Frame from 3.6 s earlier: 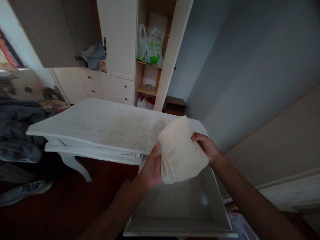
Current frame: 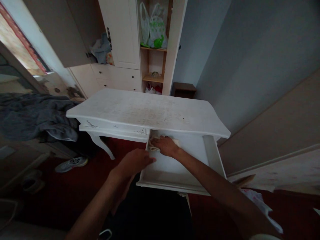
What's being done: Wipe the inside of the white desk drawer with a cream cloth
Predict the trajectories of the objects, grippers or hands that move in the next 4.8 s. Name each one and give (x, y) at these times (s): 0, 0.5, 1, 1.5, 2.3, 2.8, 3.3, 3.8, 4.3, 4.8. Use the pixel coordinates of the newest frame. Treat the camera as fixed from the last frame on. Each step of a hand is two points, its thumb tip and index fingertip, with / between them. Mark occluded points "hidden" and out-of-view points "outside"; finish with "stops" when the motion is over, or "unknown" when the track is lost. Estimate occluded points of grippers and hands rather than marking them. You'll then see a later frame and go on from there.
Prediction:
cream cloth: (159, 143) (183, 143) (179, 146) (164, 142) (170, 169) (195, 171) (198, 152) (209, 178) (204, 186) (160, 173)
left hand: (154, 158)/(145, 167) (148, 117)/(145, 122) (150, 116)/(148, 117) (149, 116)/(148, 117) stops
right hand: (159, 147)/(150, 144) (184, 148)/(183, 137) (177, 138)/(175, 140) (155, 137)/(152, 136) (166, 177)/(159, 178) (200, 174)/(191, 163) (199, 141)/(196, 137) (201, 160)/(202, 161) (188, 180)/(179, 177) (152, 166)/(149, 160)

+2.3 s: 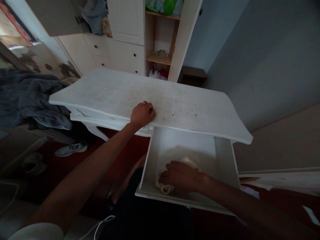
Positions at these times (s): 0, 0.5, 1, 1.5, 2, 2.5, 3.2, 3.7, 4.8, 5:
cream cloth: (175, 175) (202, 176) (208, 155) (219, 188) (216, 202) (163, 178) (180, 160) (185, 154) (171, 159) (169, 160)
right hand: (170, 184)/(162, 184) (209, 181)/(198, 166) (210, 143)/(207, 137) (211, 166)/(211, 165) (196, 191)/(185, 185) (155, 169)/(151, 160) (181, 147)/(179, 144) (189, 144)/(187, 142) unknown

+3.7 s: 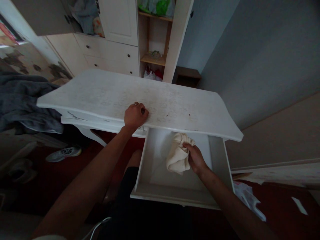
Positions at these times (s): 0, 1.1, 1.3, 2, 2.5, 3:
cream cloth: (179, 154) (166, 159) (164, 161) (165, 145) (155, 146) (166, 170)

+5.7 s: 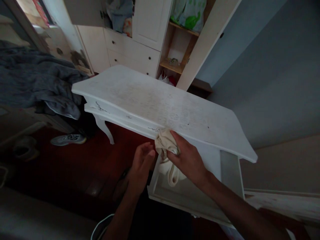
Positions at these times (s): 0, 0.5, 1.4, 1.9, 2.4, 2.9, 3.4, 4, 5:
cream cloth: (167, 148) (141, 136) (142, 187) (161, 146) (163, 150) (217, 176) (266, 210) (248, 165) (251, 204)
left hand: (154, 149)/(152, 145) (151, 139)/(146, 130) (145, 197)/(150, 173) (163, 151)/(162, 141) (165, 152)/(166, 142) (223, 185)/(223, 165) outside/(261, 195) (204, 214)/(213, 204) (195, 207)/(207, 205)
right hand: (166, 151)/(165, 132) (169, 190)/(160, 174) (196, 211)/(186, 203) (195, 211)/(187, 202) (196, 209)/(187, 202) (214, 212)/(221, 194) (244, 215)/(252, 192) (248, 173)/(251, 162) (255, 205)/(246, 192)

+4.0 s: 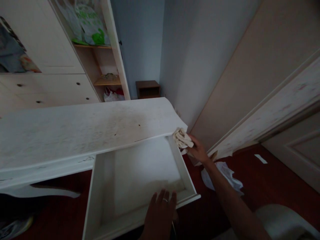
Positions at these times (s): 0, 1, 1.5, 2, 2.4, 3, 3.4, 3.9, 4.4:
cream cloth: (182, 139) (196, 172) (183, 144) (199, 189) (200, 175) (185, 195) (170, 174) (163, 162) (176, 152)
white desk drawer: (139, 188) (139, 188) (139, 188) (141, 180) (143, 183) (142, 171) (142, 157) (143, 151) (143, 151)
left hand: (168, 212)/(175, 193) (158, 212)/(171, 199) unknown
right hand: (184, 146)/(184, 136) (197, 171)/(192, 163) (184, 142)/(182, 134) (200, 194)/(199, 185) (201, 180)/(199, 171) (190, 190)/(186, 184) (173, 170)/(172, 162) (165, 158)/(167, 151) (176, 151)/(184, 143)

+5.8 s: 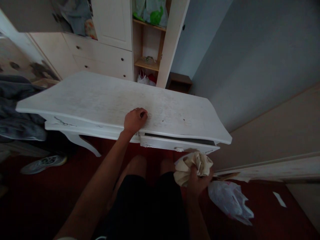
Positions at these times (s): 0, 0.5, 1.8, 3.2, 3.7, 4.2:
cream cloth: (193, 167) (155, 150) (141, 145) (196, 160) (194, 151) (195, 152)
right hand: (193, 164)/(205, 162) (150, 149)/(163, 143) (139, 148)/(137, 138) (199, 158)/(207, 156) (197, 149)/(206, 146) (199, 146)/(203, 142)

